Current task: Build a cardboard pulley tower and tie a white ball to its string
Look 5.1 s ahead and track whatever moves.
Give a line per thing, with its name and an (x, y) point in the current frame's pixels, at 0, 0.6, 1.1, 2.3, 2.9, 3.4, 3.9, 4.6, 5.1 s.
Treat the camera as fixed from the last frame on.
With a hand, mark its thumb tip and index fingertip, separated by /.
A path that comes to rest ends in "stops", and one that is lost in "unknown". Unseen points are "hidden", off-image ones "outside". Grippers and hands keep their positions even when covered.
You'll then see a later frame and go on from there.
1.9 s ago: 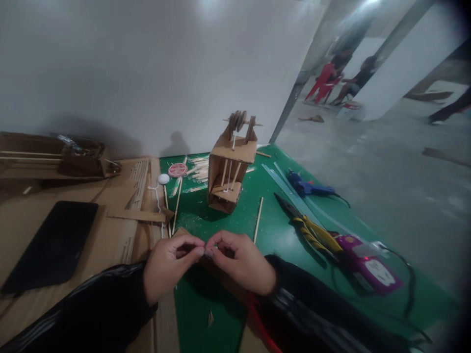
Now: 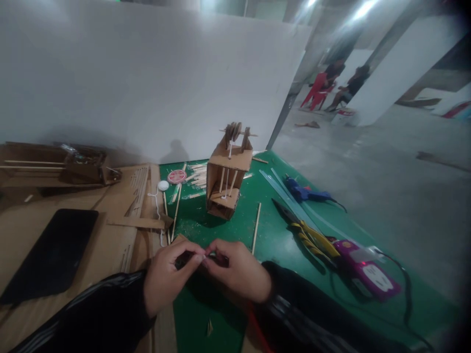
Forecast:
left hand: (200, 254)/(203, 255) (199, 256)/(203, 255) (201, 259)/(204, 259) (193, 261)/(202, 267) (196, 259)/(201, 263) (196, 258)/(202, 255) (196, 260)/(200, 257) (197, 257)/(198, 262) (197, 263)/(198, 251)
right hand: (205, 261)/(205, 261) (208, 261)/(207, 266) (207, 261)/(209, 263) (206, 252)/(203, 262) (203, 261)/(204, 262) (208, 253)/(210, 258) stops

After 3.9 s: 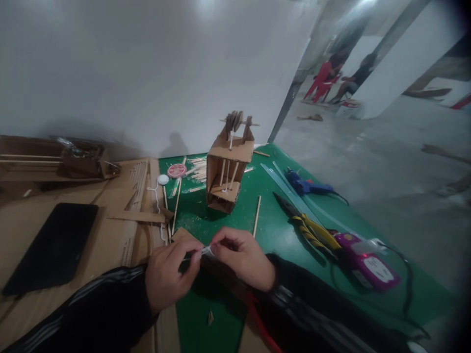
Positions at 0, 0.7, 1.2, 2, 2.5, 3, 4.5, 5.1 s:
left hand: (196, 253)/(201, 250) (197, 250)/(199, 254) (198, 256)/(199, 244) (197, 251)/(201, 251) (197, 252)/(200, 254) (200, 252)/(200, 253) (196, 251)/(194, 258) (201, 259)/(200, 239)

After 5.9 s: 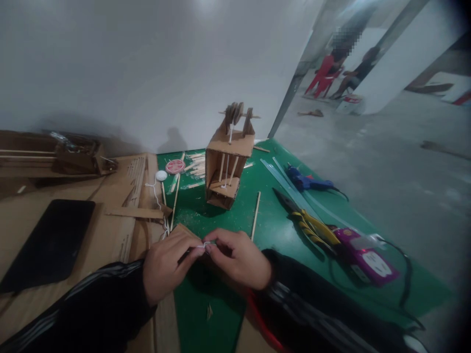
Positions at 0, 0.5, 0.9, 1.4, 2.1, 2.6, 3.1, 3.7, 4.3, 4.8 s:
white string: (205, 245) (205, 247) (204, 245) (202, 242) (208, 255) (208, 253) (209, 252) stops
left hand: (200, 250)/(203, 251) (199, 248)/(202, 259) (198, 247)/(200, 259) (192, 241)/(188, 257) (198, 249)/(194, 266) (197, 248)/(196, 265) (198, 246)/(194, 264) (191, 243)/(188, 269) (204, 255)/(205, 243) (203, 251)/(203, 253)
right hand: (208, 245)/(203, 246) (211, 246)/(213, 256) (209, 245)/(211, 253) (213, 239)/(219, 244) (219, 240)/(227, 246) (218, 237)/(227, 244) (219, 233)/(228, 241) (222, 235)/(231, 243) (220, 240)/(231, 247) (215, 244)/(222, 240)

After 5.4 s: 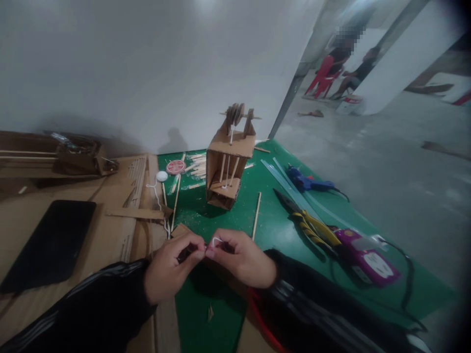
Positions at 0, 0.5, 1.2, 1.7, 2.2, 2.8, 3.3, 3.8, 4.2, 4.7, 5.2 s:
white string: (208, 247) (209, 247) (206, 256) (206, 254) (208, 257) (206, 263) (201, 259) (206, 263) (208, 261) stops
left hand: (203, 249)/(202, 254) (203, 251)/(202, 255) (195, 256)/(188, 271) (194, 250)/(183, 268) (196, 245)/(199, 263) (203, 254)/(192, 277) (193, 246)/(179, 269) (199, 252)/(188, 274) (200, 255)/(191, 278) stops
right hand: (204, 251)/(214, 256) (207, 254)/(211, 256) (214, 256)/(212, 258) (216, 257)/(213, 256) (206, 266)/(204, 261) (214, 276)/(214, 281) (208, 254)/(218, 263) (216, 238)/(222, 261) (216, 236)/(225, 258) stops

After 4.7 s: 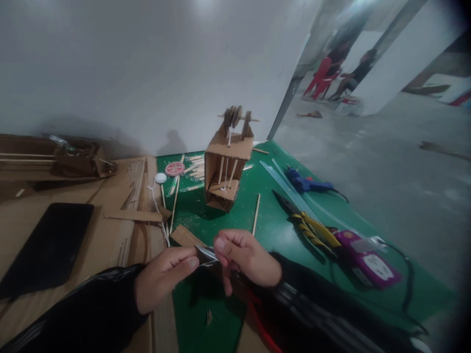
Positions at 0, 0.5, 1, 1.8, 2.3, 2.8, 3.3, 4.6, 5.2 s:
white string: (208, 264) (208, 263) (208, 263) (199, 240) (198, 244) (173, 234) (198, 250) (193, 254) (193, 256)
stick wound with white string: hidden hidden hidden (243, 254) (244, 242) (232, 227) (225, 214) (213, 216) (214, 219)
left hand: (201, 257)/(194, 284) (200, 258)/(191, 283) (199, 256)/(190, 281) (179, 241)/(177, 260) (173, 236)/(184, 225) (222, 231)/(233, 221) (202, 215)/(215, 206) (193, 210)/(205, 206) (195, 212)/(207, 210)
right hand: (216, 239)/(225, 260) (216, 239)/(226, 259) (217, 238)/(225, 259) (245, 240)/(246, 232) (260, 246)/(260, 247) (255, 235)/(248, 235) (256, 226)/(249, 230) (252, 228)/(251, 234) (247, 232)/(248, 242)

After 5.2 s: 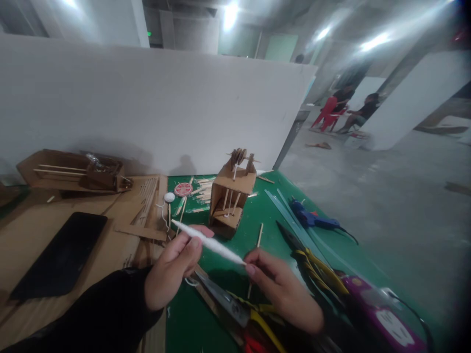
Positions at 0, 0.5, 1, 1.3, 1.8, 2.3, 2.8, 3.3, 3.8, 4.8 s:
white string: (191, 281) (203, 256) (195, 337) (193, 312) (191, 305) (201, 318) (211, 293) (214, 283) (200, 324) (202, 326)
stick wound with white string: (215, 246) (236, 238) (257, 256) stops
small white ball of string: (169, 197) (169, 197) (169, 197) (169, 198) (202, 226) (232, 266) (228, 260) (230, 260) (225, 274) (227, 272)
left hand: (198, 238)/(210, 236) (203, 258)/(214, 270) (160, 324)/(183, 304) (173, 202)/(174, 193) (202, 231)/(200, 206) (221, 280)/(221, 246) (213, 268)/(217, 274) (218, 280)/(209, 299) (218, 266)/(215, 264) (223, 280)/(217, 259)
right hand: (245, 263)/(246, 275) (267, 254)/(265, 258) (285, 272)/(286, 278) (283, 272)/(280, 263) (245, 280)/(242, 254) (232, 272)/(222, 262) (228, 268)/(222, 250) (228, 270)/(224, 250) (233, 284)/(222, 261) (232, 287)/(228, 261)

